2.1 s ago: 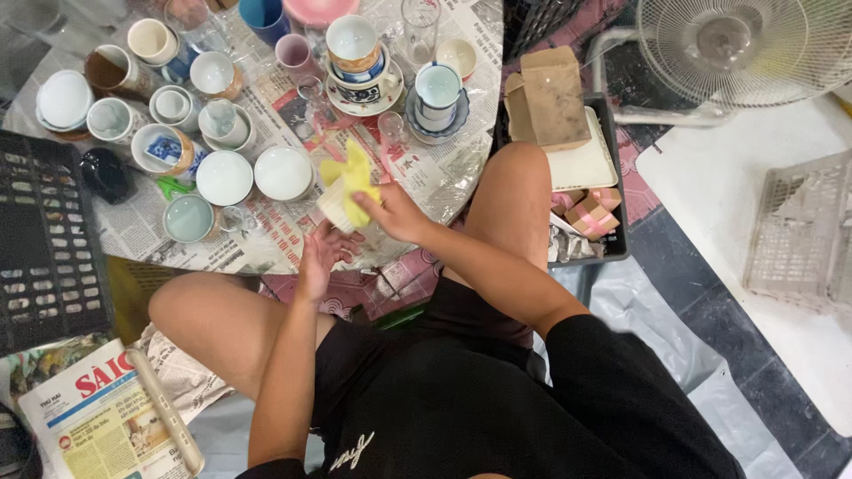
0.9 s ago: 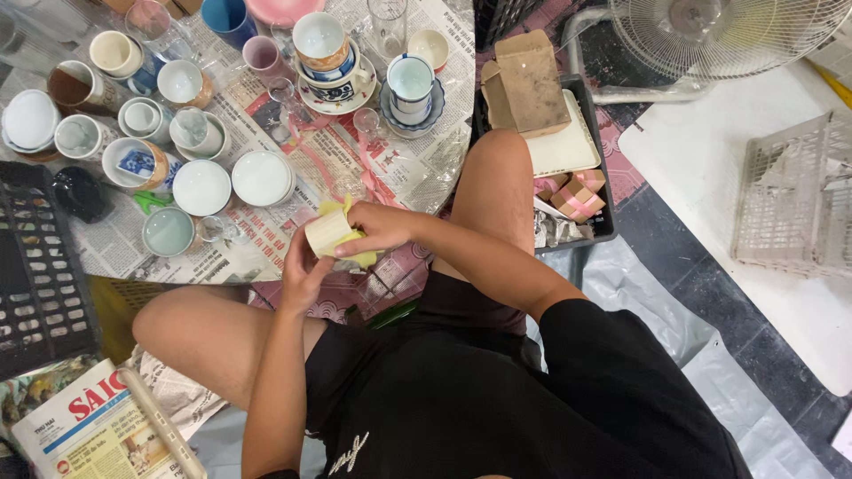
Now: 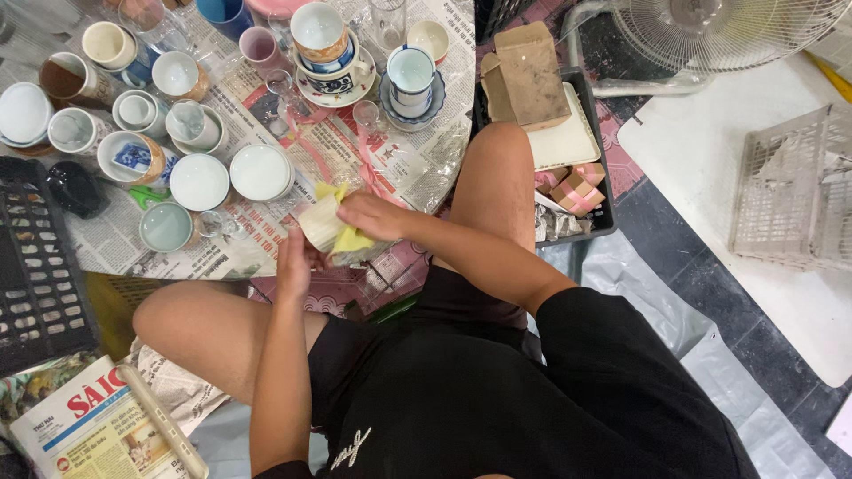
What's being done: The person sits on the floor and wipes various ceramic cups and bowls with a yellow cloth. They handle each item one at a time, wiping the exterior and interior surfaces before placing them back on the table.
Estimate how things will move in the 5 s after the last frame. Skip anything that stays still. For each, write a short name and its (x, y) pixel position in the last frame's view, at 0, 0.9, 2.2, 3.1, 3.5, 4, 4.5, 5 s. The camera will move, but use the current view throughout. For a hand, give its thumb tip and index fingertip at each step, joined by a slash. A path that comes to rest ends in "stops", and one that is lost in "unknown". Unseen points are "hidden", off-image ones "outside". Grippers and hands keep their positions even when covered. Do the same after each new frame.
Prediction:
cream ribbed ceramic cup: (321, 222) (332, 196) (313, 221) (309, 214) (324, 221) (310, 220) (321, 223) (315, 206)
yellow cloth: (346, 226) (354, 215) (329, 224) (332, 204) (337, 194) (332, 204) (339, 208) (342, 188)
left hand: (289, 226)/(326, 227) (338, 233)/(311, 199) (287, 223)/(321, 218) (307, 229)/(302, 210) (337, 240)/(299, 208) (285, 245)/(320, 219) (319, 241)/(321, 222) (323, 242)/(286, 194)
right hand: (341, 207)/(353, 230) (352, 171)/(335, 192) (334, 252)/(334, 242) (339, 232)/(335, 222) (337, 204)/(334, 215) (340, 244)/(325, 232) (347, 245)/(338, 233) (339, 217)/(331, 209)

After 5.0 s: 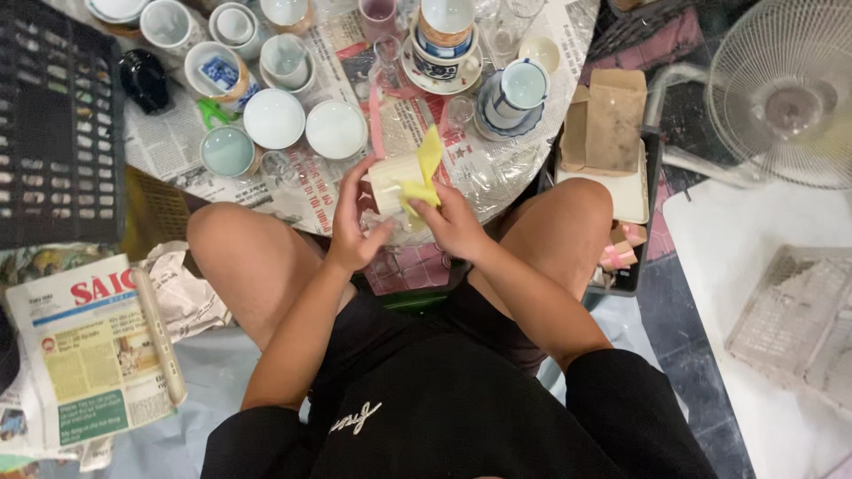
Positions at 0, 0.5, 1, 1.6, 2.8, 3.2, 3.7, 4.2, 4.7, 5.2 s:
cream ribbed ceramic cup: (394, 182) (378, 192) (364, 185) (377, 183) (440, 124) (404, 157) (389, 178) (402, 177) (381, 176) (381, 181)
yellow cloth: (425, 173) (404, 194) (392, 186) (394, 174) (456, 143) (425, 162) (411, 165) (425, 163) (410, 182) (406, 174)
left hand: (391, 221)/(372, 160) (354, 199)/(373, 174) (337, 178)/(367, 176) (356, 183)/(394, 184) (404, 207)/(372, 161) (363, 185)/(369, 163) (395, 210)/(379, 158) (406, 209)/(381, 165) (352, 181)/(376, 182) (374, 193)/(376, 166)
right hand: (412, 201)/(404, 189) (393, 231)/(387, 215) (391, 232)/(384, 213) (402, 213)/(390, 196) (475, 133)/(462, 119) (403, 198)/(406, 171) (404, 208)/(396, 185) (412, 189)/(407, 181) (402, 213)/(392, 199) (402, 215)/(389, 201)

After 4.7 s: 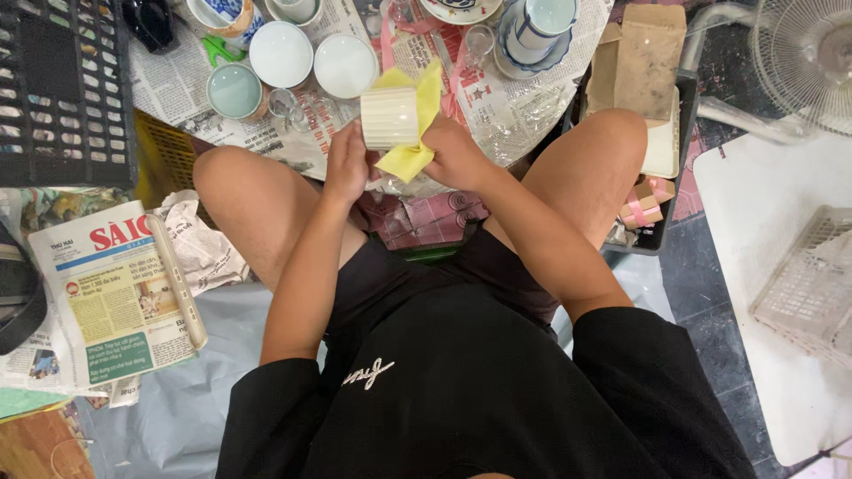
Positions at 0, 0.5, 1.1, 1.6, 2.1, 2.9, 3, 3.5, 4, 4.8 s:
cream ribbed ceramic cup: (389, 117) (388, 122) (378, 118) hidden hidden hidden hidden (393, 139) (399, 150) (376, 128)
yellow cloth: (419, 122) (415, 114) (422, 76) (372, 158) (407, 136) (371, 118) (357, 123) (418, 146) (421, 144) (407, 127)
left hand: (358, 122)/(384, 126) (381, 134)/(383, 107) (393, 151)/(354, 89) (395, 153)/(386, 114) (417, 175)/(401, 124) (364, 137)/(385, 141) (360, 136)/(384, 142) (390, 155)/(395, 140) (400, 168)/(403, 117) (364, 128)/(374, 136)
right hand: (410, 157)/(400, 140) (410, 159)/(396, 144) (441, 115)/(446, 69) (429, 180)/(396, 108) (423, 135)/(419, 97) (391, 157)/(425, 98) (388, 160)/(403, 116) (394, 172)/(389, 155) (409, 123)/(394, 125) (394, 169)/(391, 150)

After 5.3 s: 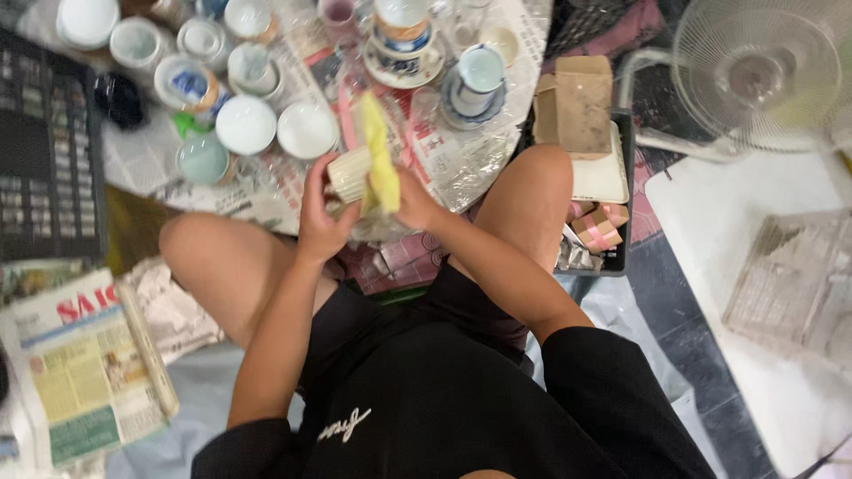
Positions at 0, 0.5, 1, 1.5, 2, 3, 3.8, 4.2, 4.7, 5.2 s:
cream ribbed ceramic cup: (350, 174) (368, 165) (349, 179) (351, 173) (338, 198) hidden hidden hidden (347, 201) (336, 200)
yellow cloth: (379, 160) (399, 159) (377, 167) (373, 164) (368, 180) (346, 198) (328, 219) (316, 224) (356, 184) (306, 222)
left hand: (359, 204)/(336, 160) (353, 189)/(340, 155) (355, 201)/(331, 174) (355, 199)/(337, 157) (343, 204)/(336, 176) (317, 200)/(341, 198) (340, 208)/(349, 195) (367, 215)/(365, 197) (360, 213)/(333, 179) (345, 211)/(349, 199)
right hand: (370, 190)/(365, 182) (377, 170)/(378, 148) (361, 176)/(362, 177) (367, 160)/(364, 166) (355, 202)/(358, 199) (363, 239)/(353, 208) (348, 242)/(325, 207) (343, 228)/(322, 215) (382, 175)/(366, 170) (328, 240)/(339, 223)

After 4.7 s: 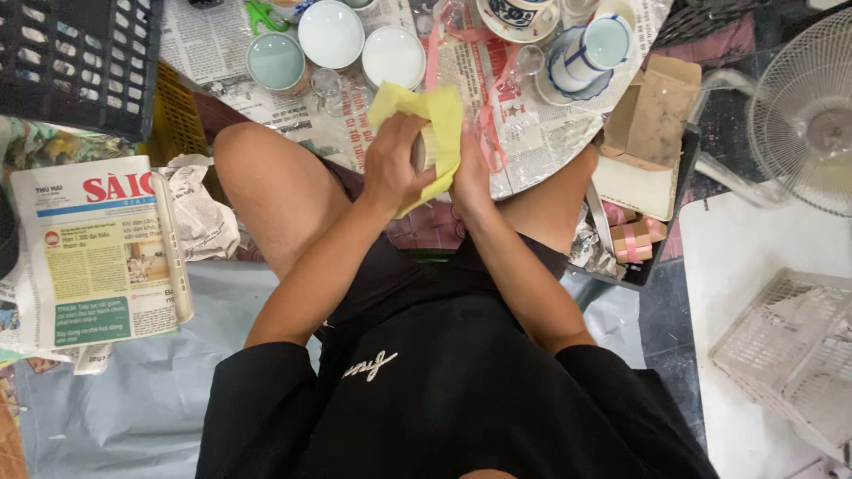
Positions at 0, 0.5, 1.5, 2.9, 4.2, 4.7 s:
cream ribbed ceramic cup: (423, 149) (408, 146) (382, 141) (369, 120) stops
yellow cloth: (433, 133) (381, 161) (484, 161) (488, 207) (498, 206) (473, 218)
small clear glass: (528, 64) (528, 64) hidden hidden hidden (462, 174)
left hand: (437, 164)/(422, 122) (411, 159)/(415, 148) (363, 134)/(368, 137) (384, 144)/(350, 98) (498, 80)/(478, 73) (444, 181)/(443, 146)
right hand: (464, 130)/(445, 121) (400, 184)/(413, 169) (524, 160)/(507, 147) (532, 198)/(517, 183) (546, 201)/(522, 193) (518, 186)/(495, 172)

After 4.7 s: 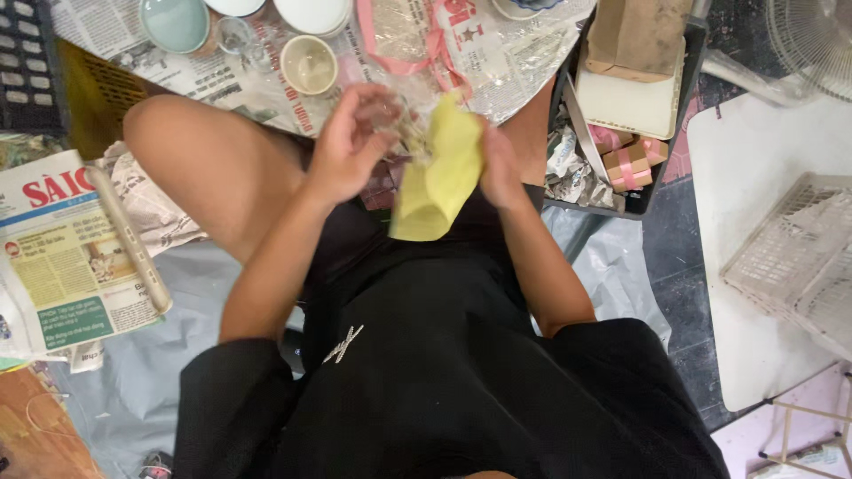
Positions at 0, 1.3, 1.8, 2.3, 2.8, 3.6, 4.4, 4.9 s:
yellow cloth: (439, 170) (402, 176) (411, 158) (424, 158) (419, 164) (417, 161) (410, 166) (402, 197)
small clear glass: (403, 130) (384, 163) (381, 146) (384, 151) (386, 159) (387, 147) (375, 151) (381, 147)
left hand: (393, 135)/(385, 93) (382, 132)/(393, 121) (402, 154)/(395, 131) (399, 174)/(396, 134) (391, 154)/(404, 151) (388, 162)/(386, 123) (395, 166)/(391, 120) (365, 130)/(376, 122)
right hand: (485, 127)/(459, 112) (418, 174)/(435, 137) (443, 145)/(440, 138) (444, 128)/(428, 128) (443, 150)/(449, 152) (450, 140)/(449, 143) (449, 143)/(439, 129) (417, 185)/(433, 168)

